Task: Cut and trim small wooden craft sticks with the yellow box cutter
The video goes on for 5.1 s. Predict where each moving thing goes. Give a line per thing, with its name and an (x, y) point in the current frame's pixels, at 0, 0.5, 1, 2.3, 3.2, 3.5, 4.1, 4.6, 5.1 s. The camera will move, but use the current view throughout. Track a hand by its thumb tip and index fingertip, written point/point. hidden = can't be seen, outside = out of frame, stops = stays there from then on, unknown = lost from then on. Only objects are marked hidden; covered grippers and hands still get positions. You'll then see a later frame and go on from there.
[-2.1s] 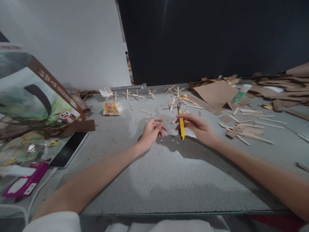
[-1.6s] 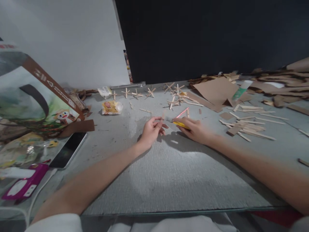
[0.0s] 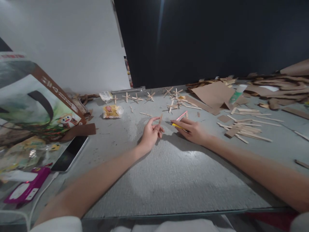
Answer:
left hand: (162, 122)/(160, 118) (166, 123)/(164, 119) (167, 128)/(167, 124) (167, 124)/(163, 126) (169, 125)/(165, 128) (169, 124)/(164, 128) (168, 125)/(165, 123) (165, 126)/(164, 124) (167, 126)/(163, 127)

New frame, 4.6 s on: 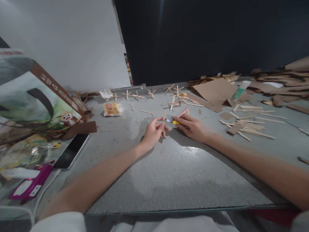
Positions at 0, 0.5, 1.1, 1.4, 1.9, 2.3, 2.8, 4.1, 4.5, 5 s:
yellow box cutter: (177, 122) (177, 123) (177, 124) (176, 124) (177, 127) (177, 126) (176, 123) (180, 121) (185, 120) (184, 117)
left hand: (166, 124)/(165, 122) (168, 123)/(164, 125) (166, 121)/(165, 125) (168, 121)/(167, 127) (170, 127)/(167, 132) (172, 126)/(167, 133) (168, 125)/(166, 132) (166, 119)/(165, 127) stops
right hand: (177, 126)/(169, 120) (178, 127)/(168, 120) (178, 127)/(168, 120) (178, 127)/(168, 121) (178, 129)/(167, 123) (179, 128)/(168, 123) (180, 123)/(170, 119) (180, 124)/(176, 116) (187, 123)/(179, 115) (182, 122)/(178, 110)

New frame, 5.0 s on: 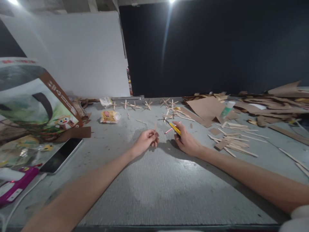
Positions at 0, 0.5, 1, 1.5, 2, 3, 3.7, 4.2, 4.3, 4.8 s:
yellow box cutter: (176, 130) (175, 127) (173, 126) (170, 130) stops
small wooden craft stick: (155, 130) (154, 129) (151, 127) (150, 127) (153, 127) (154, 125) stops
left hand: (161, 133)/(157, 138) (160, 134)/(157, 134) (157, 130)/(151, 133) (156, 128)/(151, 132) (157, 129)/(155, 131) stops
right hand: (174, 135)/(171, 122) (175, 133)/(170, 121) (174, 133)/(171, 120) (172, 136)/(165, 127) stops

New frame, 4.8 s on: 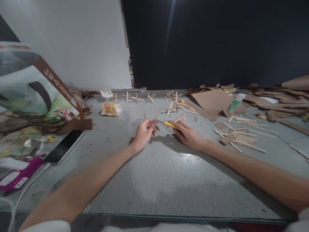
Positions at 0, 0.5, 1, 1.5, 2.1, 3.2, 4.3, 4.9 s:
yellow box cutter: (171, 125) (170, 125) (169, 127) (167, 135) stops
small wooden craft stick: (156, 117) (156, 117) (158, 120) (159, 127) stops
left hand: (158, 121)/(156, 124) (158, 121)/(157, 125) (156, 124)/(155, 126) (157, 128)/(155, 130) stops
right hand: (174, 131)/(166, 121) (174, 131)/(166, 121) (173, 134)/(166, 123) (170, 136)/(163, 128) stops

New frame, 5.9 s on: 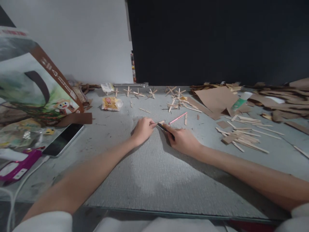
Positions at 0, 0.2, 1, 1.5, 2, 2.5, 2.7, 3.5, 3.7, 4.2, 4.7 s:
yellow box cutter: (168, 131) (167, 132) (168, 132) (167, 131) (167, 134) (167, 134) (166, 133) (167, 128) (170, 124) (174, 120) (173, 121)
small wooden craft stick: (159, 122) (159, 123) (159, 123) (160, 123) (160, 123) (160, 123) (160, 122) (157, 118) (154, 119) (151, 123) (155, 127)
left hand: (155, 125)/(156, 127) (155, 125)/(156, 127) (156, 124)/(156, 127) (155, 125)/(155, 127) (153, 126)/(155, 128) (154, 125)/(155, 127) (154, 125)/(155, 127) (152, 121)/(153, 123) (154, 121)/(153, 123) (146, 120)/(144, 119) (149, 127)/(150, 129)
right hand: (169, 134)/(162, 125) (169, 135)/(162, 126) (168, 134)/(162, 125) (168, 134)/(162, 125) (170, 138)/(162, 125) (170, 138)/(163, 125) (170, 137)/(163, 125) (169, 131)/(163, 121) (172, 127)/(165, 120) (173, 123)/(169, 119) (173, 123)/(169, 120)

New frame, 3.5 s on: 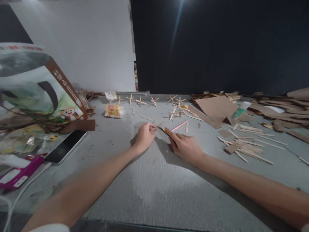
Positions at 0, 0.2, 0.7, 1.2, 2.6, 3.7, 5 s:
yellow box cutter: (169, 136) (173, 132) (177, 128) (176, 129) (176, 132) (174, 132) (180, 127)
small wooden craft stick: (159, 126) (157, 127) (153, 130) (158, 135) (161, 125) (161, 129) (170, 133)
left hand: (155, 129)/(155, 131) (156, 129)/(156, 131) (149, 128)/(147, 126) (151, 134)/(152, 137) (166, 132)/(161, 119) (168, 137)/(167, 126) (173, 137)/(165, 140)
right hand: (172, 139)/(165, 129) (174, 136)/(168, 128) (176, 131)/(172, 127) (176, 132)/(172, 128) (177, 135)/(169, 131) (177, 134)/(169, 131) (174, 131)/(173, 130)

